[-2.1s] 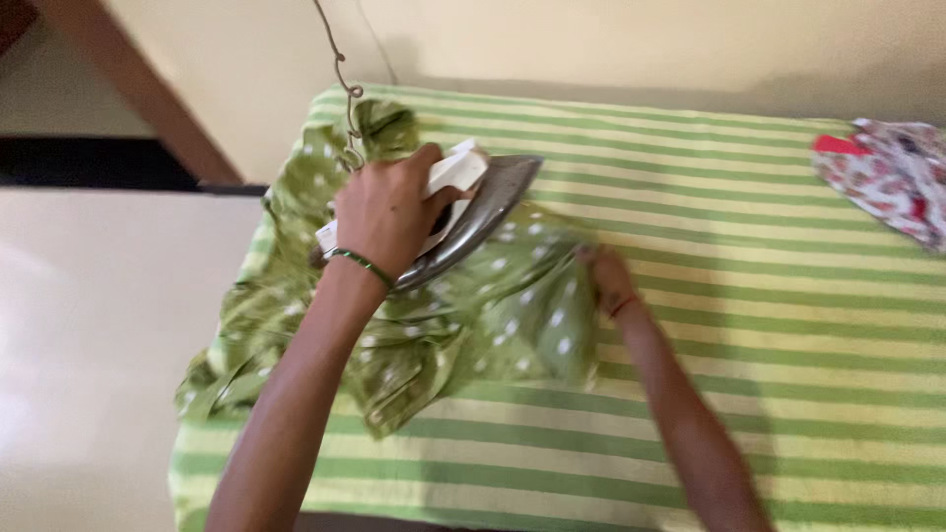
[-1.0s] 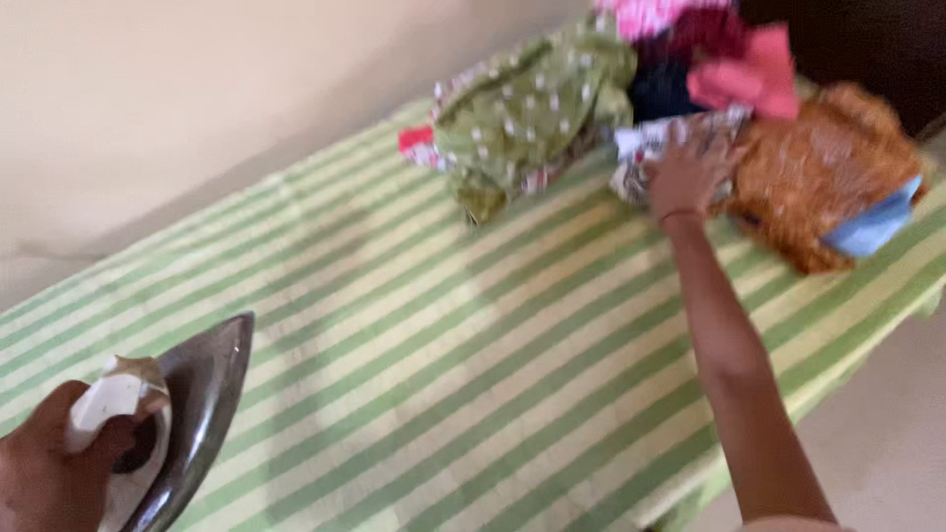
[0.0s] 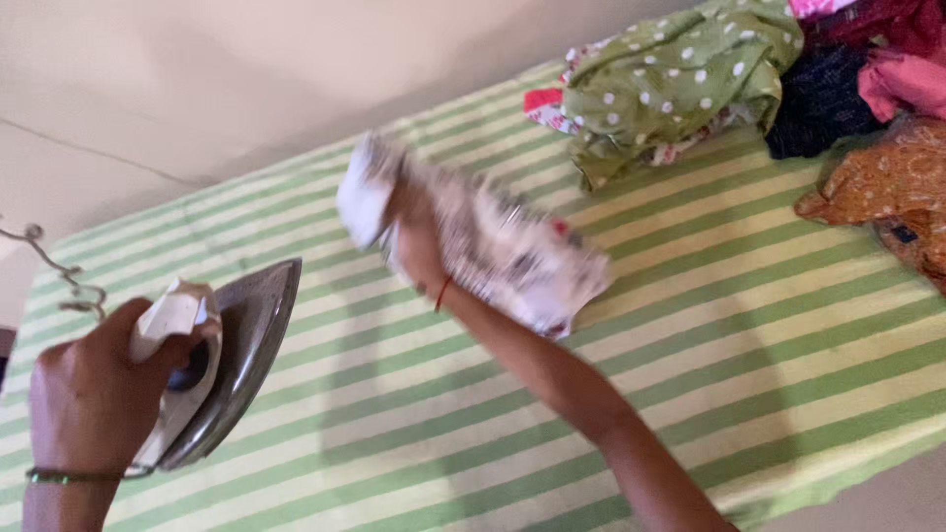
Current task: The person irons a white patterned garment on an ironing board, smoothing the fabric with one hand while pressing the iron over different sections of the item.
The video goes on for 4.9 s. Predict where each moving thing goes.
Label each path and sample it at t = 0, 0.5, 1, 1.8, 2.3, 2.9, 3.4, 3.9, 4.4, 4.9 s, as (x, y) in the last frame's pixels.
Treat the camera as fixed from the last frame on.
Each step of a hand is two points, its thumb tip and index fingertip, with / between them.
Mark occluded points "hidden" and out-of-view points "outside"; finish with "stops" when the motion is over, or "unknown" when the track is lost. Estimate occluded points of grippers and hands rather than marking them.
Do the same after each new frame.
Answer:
white and steel clothes iron: (210, 365) (122, 448) (107, 437) (63, 482) (79, 480) (58, 505) (70, 479) (220, 388) (274, 303) (293, 237)
white patterned garment: (480, 244) (472, 257) (540, 211) (392, 284) (394, 343) (406, 290) (414, 299) (379, 345) (381, 358) (345, 332)
left hand: (202, 328)/(167, 320) (118, 409)/(99, 398) (95, 406)/(73, 392) (38, 466)/outside (57, 454)/(31, 446) (41, 470)/(8, 471) (62, 452)/(27, 441) (221, 343)/(173, 344) (114, 377)/(122, 394) (40, 426)/(19, 442)
right hand: (397, 202)/(400, 171) (545, 243)/(553, 229) (540, 31)/(540, 15) (559, 318)/(550, 309) (409, 388)/(407, 365) (339, 241)/(343, 232) (292, 398)/(303, 394) (241, 498)/(259, 473) (265, 304)/(286, 251) (298, 253)/(317, 241)

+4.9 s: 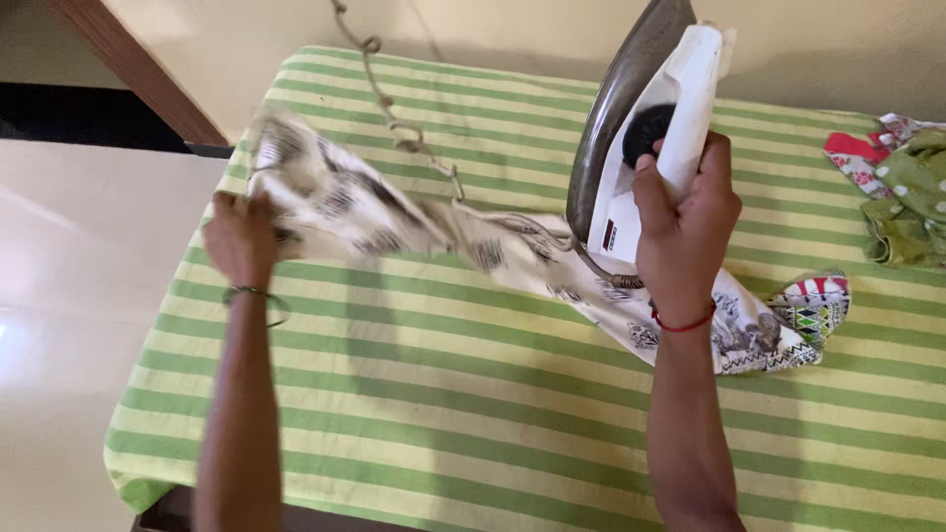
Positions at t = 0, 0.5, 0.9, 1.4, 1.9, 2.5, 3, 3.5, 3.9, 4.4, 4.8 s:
white and steel clothes iron: (647, 145) (617, 139) (627, 141) (645, 156) (648, 167) (652, 165) (487, 250) (382, 288) (431, 261) (436, 266) (438, 270)
white patterned garment: (510, 254) (518, 286) (520, 284) (509, 282) (490, 316) (499, 268) (506, 217) (483, 255) (503, 253) (502, 248) (497, 248)
left hand: (275, 211)/(253, 216) (410, 266)/(410, 245) (392, 272)/(398, 234) (316, 327)/(334, 315) (362, 318)/(347, 294) (412, 250)/(400, 236) (492, 280)/(469, 278) (376, 297)/(364, 296) (425, 258)/(415, 266) (433, 258)/(422, 267) (434, 262)/(423, 274)
right hand: (644, 161)/(664, 159) (618, 164)/(640, 146) (626, 171)/(647, 163) (647, 183)/(669, 176) (653, 195)/(672, 190) (653, 200)/(675, 188) (472, 309)/(487, 268) (765, 284)/(763, 283) (700, 234)/(685, 222) (731, 227)/(728, 218) (704, 220)/(715, 214)

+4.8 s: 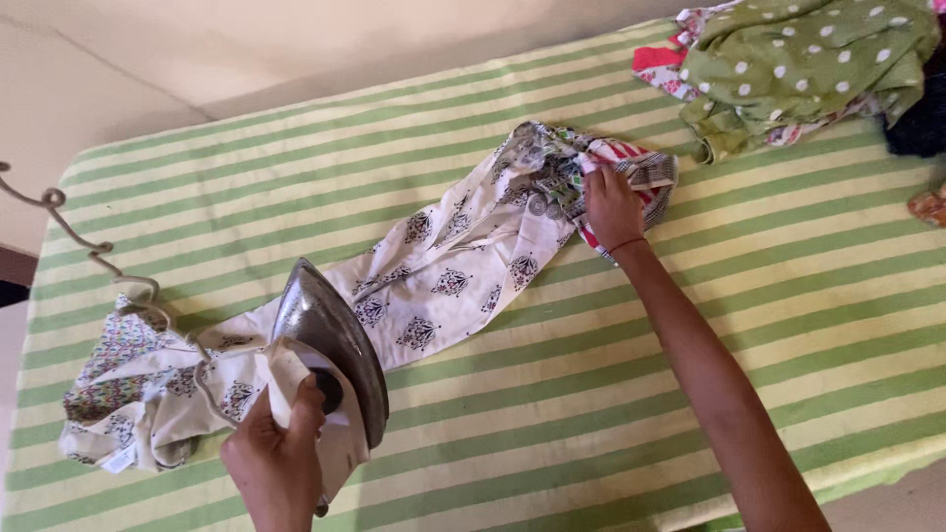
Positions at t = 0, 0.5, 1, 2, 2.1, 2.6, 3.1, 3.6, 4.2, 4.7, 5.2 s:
white and steel clothes iron: (321, 387) (322, 385) (321, 391) (300, 391) (299, 387) (247, 449) outside outside (334, 354) (379, 302) (358, 321)
white patterned garment: (402, 296) (407, 295) (427, 308) (446, 308) (461, 335) (475, 347) (479, 319) (452, 351) (532, 321) stops
left hand: (310, 384)/(307, 396) (306, 379)/(308, 388) (306, 384)/(306, 391) (285, 393)/(283, 399) (285, 391)/(284, 396) (233, 460)/(238, 466) outside outside (346, 391)/(334, 403) (305, 269)/(299, 261) (299, 243)/(292, 231)
right hand: (581, 197)/(589, 187) (727, 300)/(713, 276) (640, 247)/(655, 226) (526, 400)/(523, 388) (530, 465)/(514, 444) (392, 246)/(390, 229) (247, 312)/(243, 285) (248, 367)/(244, 351) (344, 437)/(357, 381) (451, 314)/(475, 277) (480, 317)/(502, 279)

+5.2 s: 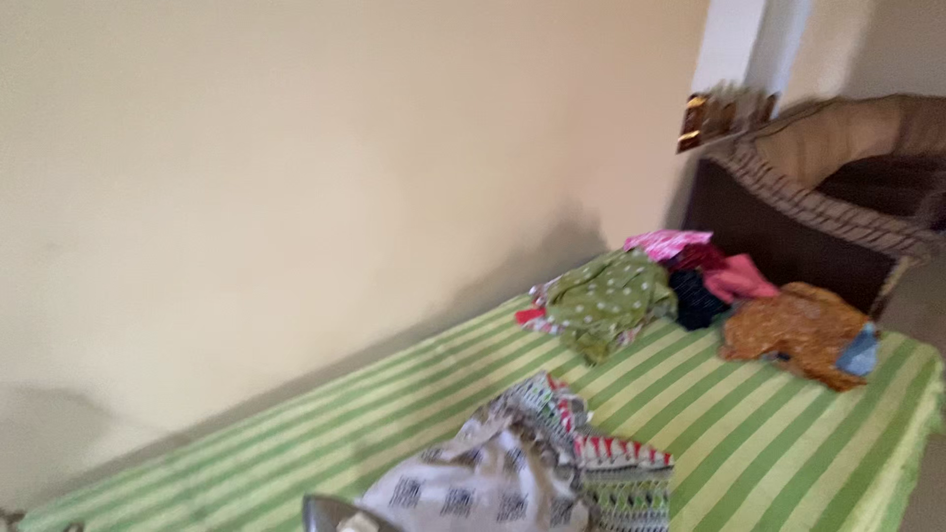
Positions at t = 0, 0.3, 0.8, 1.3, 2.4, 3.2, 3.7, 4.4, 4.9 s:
white and steel clothes iron: (343, 517) (453, 471) (508, 504) outside outside outside outside outside outside
white patterned garment: (503, 473) (419, 507) outside outside (398, 520) (393, 530) outside outside (412, 521)
left hand: (263, 460)/(255, 450) outside/(209, 515) (91, 518)/(79, 522) outside outside outside outside outside outside
right hand: (457, 483)/(468, 446) (471, 503)/(480, 464) outside/(546, 505) outside (568, 434)/(587, 433) (616, 434)/(637, 432) (713, 477)/(729, 472) (576, 326)/(583, 306) (697, 482)/(720, 477)

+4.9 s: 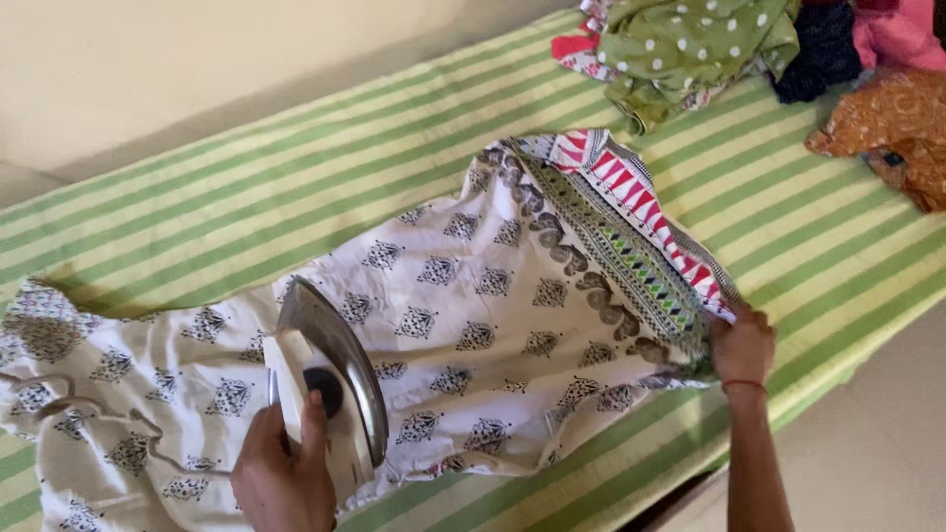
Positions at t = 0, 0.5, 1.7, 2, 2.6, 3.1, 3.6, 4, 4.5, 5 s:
white and steel clothes iron: (324, 389) (331, 403) (301, 405) (261, 439) (219, 469) (260, 441) (273, 382) (281, 308) (336, 347) (369, 378)
white patterned garment: (406, 340) (417, 343) (400, 357) (388, 383) (417, 349) (413, 352) (413, 352) (413, 341) (376, 335) (383, 352)
left hand: (313, 398)/(300, 409) (322, 418)/(310, 427) (288, 418)/(282, 444) (251, 456)/(245, 482) (209, 501)/(215, 507) (241, 452)/(235, 478) (286, 388)/(287, 409) outside (69, 508)/(31, 526) outside
right hand: (705, 315)/(730, 311) (603, 177)/(611, 172) (565, 454)/(553, 425) (566, 407)/(555, 383) (623, 129)/(625, 135) (524, 229)/(536, 199) (303, 412)/(311, 378) (298, 309)/(302, 283) (327, 333)/(330, 299) (359, 358)/(362, 321)

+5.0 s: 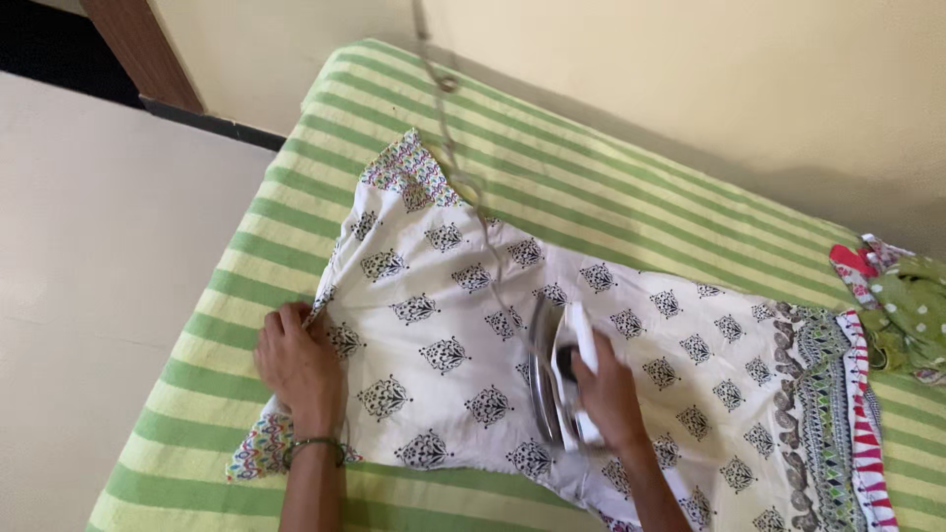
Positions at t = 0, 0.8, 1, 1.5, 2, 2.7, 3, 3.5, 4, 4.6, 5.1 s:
white and steel clothes iron: (565, 369) (547, 312) (517, 320) (574, 330) (500, 301) (424, 277) (516, 312) (414, 310) (468, 349) (510, 370) (403, 370)
white patterned garment: (599, 362) (573, 350) (572, 350) (555, 333) (577, 352) (577, 352) (577, 352) (575, 342) (567, 330) (571, 331) (588, 342)
left hand: (320, 312)/(307, 307) (374, 391)/(305, 379) (358, 232)/(345, 224) (376, 213)/(346, 183) (483, 488)/(482, 456) (448, 461)/(438, 427) (292, 384)/(251, 370) (244, 374)/(219, 395) (259, 401)/(226, 360) (249, 366)/(226, 352) (309, 365)/(273, 332)
right hand: (575, 351)/(586, 325) (545, 301)/(544, 281) (528, 312)/(526, 287) (568, 343)/(573, 297) (498, 303)/(495, 271) (425, 264)/(428, 243) (516, 300)/(517, 274) (421, 306)/(418, 273) (467, 350)/(460, 317) (510, 365)/(504, 335) (406, 375)/(405, 347)

